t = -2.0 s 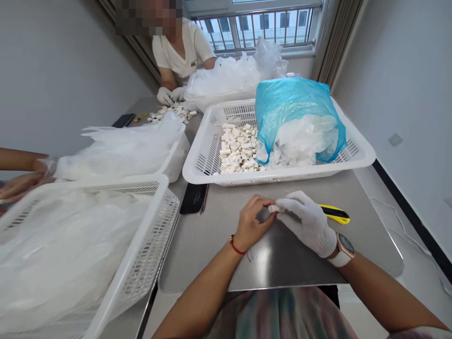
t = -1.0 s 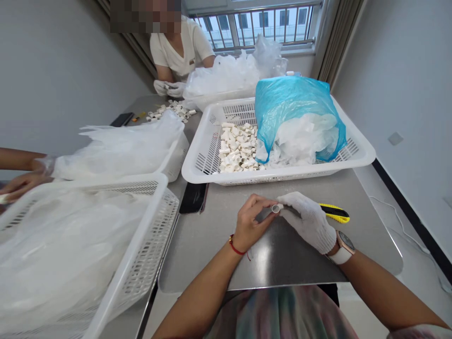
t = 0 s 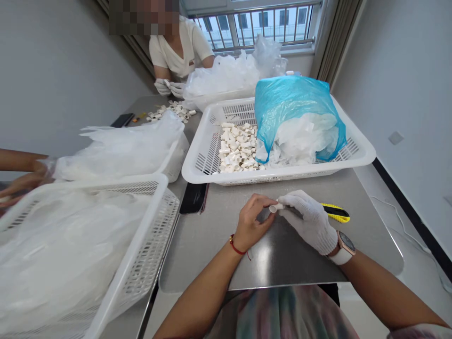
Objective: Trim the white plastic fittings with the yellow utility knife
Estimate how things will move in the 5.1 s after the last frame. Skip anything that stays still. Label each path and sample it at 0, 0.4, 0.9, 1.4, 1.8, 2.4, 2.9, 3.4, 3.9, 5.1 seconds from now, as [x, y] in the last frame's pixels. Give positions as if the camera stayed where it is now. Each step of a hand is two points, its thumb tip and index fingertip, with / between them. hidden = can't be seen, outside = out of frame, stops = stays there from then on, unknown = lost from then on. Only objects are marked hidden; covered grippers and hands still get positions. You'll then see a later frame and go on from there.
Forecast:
white plastic T-fitting: [275, 207] [276, 205] [277, 204] [264, 197] [260, 194] [261, 197] stops
yellow and black utility knife: [328, 210] [328, 210] [328, 210] [300, 204] [304, 198] [287, 201] stops
left hand: [276, 210]/[277, 205] [275, 209]/[275, 205] [278, 210]/[276, 203] [265, 196]/[266, 195] [260, 193]/[261, 191] [262, 196]/[263, 196] [263, 198]/[263, 196] [264, 198]/[264, 195] stops
right hand: [285, 210]/[277, 203] [284, 211]/[277, 202] [283, 211]/[281, 204] [302, 204]/[304, 198] [302, 204]/[308, 198] [294, 202]/[287, 195] [292, 206]/[284, 200] [292, 204]/[286, 198] stops

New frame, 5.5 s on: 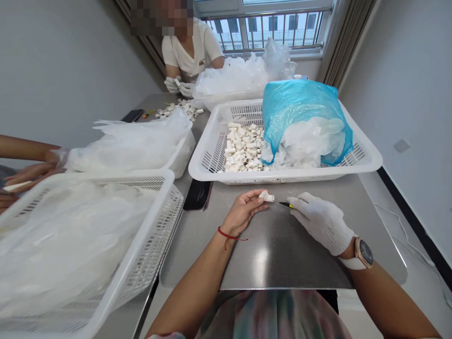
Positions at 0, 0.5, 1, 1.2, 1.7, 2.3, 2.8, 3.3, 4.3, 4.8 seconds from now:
yellow and black utility knife: [290, 205] [292, 203] [291, 206] [289, 207] [290, 204] [290, 207] [292, 203] [291, 207] [305, 226] [295, 203]
left hand: [266, 200]/[267, 193] [268, 202]/[269, 195] [267, 200]/[269, 195] [265, 196]/[270, 199] [270, 204]/[269, 198] [272, 205]/[272, 194] [271, 205]/[272, 198] [272, 203]/[273, 198] [270, 205]/[275, 201] [265, 196]/[265, 188]
right hand: [294, 209]/[288, 201] [295, 208]/[289, 199] [294, 210]/[288, 202] [293, 211]/[287, 203] [294, 209]/[288, 202] [293, 211]/[287, 204] [295, 209]/[289, 202] [293, 212]/[287, 204] [291, 218]/[296, 225] [293, 208]/[287, 200]

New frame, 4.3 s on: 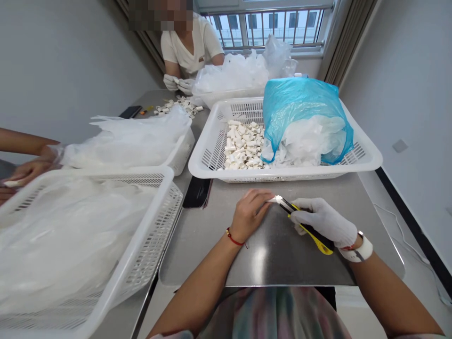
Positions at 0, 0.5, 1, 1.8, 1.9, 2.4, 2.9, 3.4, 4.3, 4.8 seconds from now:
white plastic T-fitting: [273, 200] [262, 190] [266, 193] stops
yellow and black utility knife: [305, 224] [296, 202] [290, 202] [292, 201] [291, 202] [291, 202] [292, 201] [291, 202] [293, 200] [291, 203]
left hand: [270, 203]/[275, 199] [265, 194]/[265, 187] [264, 194]/[264, 191] [266, 197]/[266, 194] stops
right hand: [292, 216]/[296, 223] [293, 207]/[287, 198] [293, 205]/[288, 197] [294, 204]/[289, 197] [294, 205]/[289, 197] [294, 205]/[289, 198] [294, 204]/[289, 196] [293, 207]/[289, 199] [294, 205]/[290, 197] [293, 208]/[287, 201]

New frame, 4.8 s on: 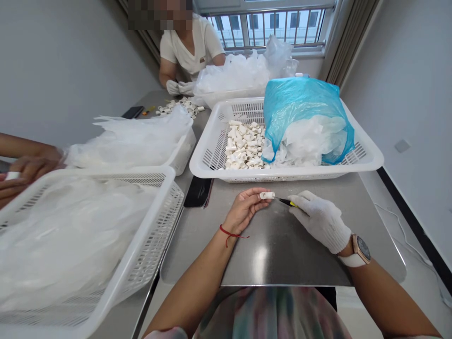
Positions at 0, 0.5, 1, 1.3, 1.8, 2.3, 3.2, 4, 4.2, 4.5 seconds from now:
left hand: [266, 197]/[268, 193] [265, 198]/[267, 195] [268, 199]/[265, 194] [269, 199]/[265, 195] [276, 203]/[277, 198] [272, 201]/[273, 195] [268, 195]/[267, 191] [268, 196]/[269, 191] stops

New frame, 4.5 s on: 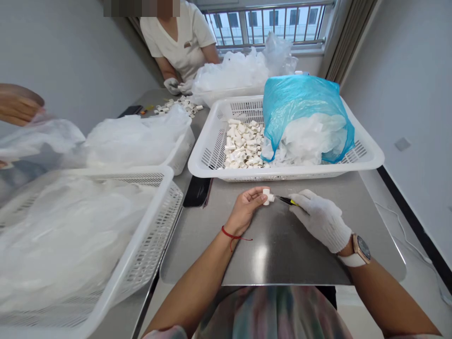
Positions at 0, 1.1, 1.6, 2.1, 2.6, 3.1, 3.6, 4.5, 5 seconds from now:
yellow and black utility knife: [292, 202] [288, 205] [290, 204] [291, 204] [305, 222] [295, 201] [294, 201] [295, 201] [292, 204]
right hand: [293, 207]/[289, 202] [291, 208]/[287, 203] [293, 209]/[288, 203] [294, 209]/[289, 205] [292, 213]/[293, 220] [294, 205]/[290, 199] [294, 206]/[289, 200] [295, 205]/[290, 199] [293, 208]/[287, 202]

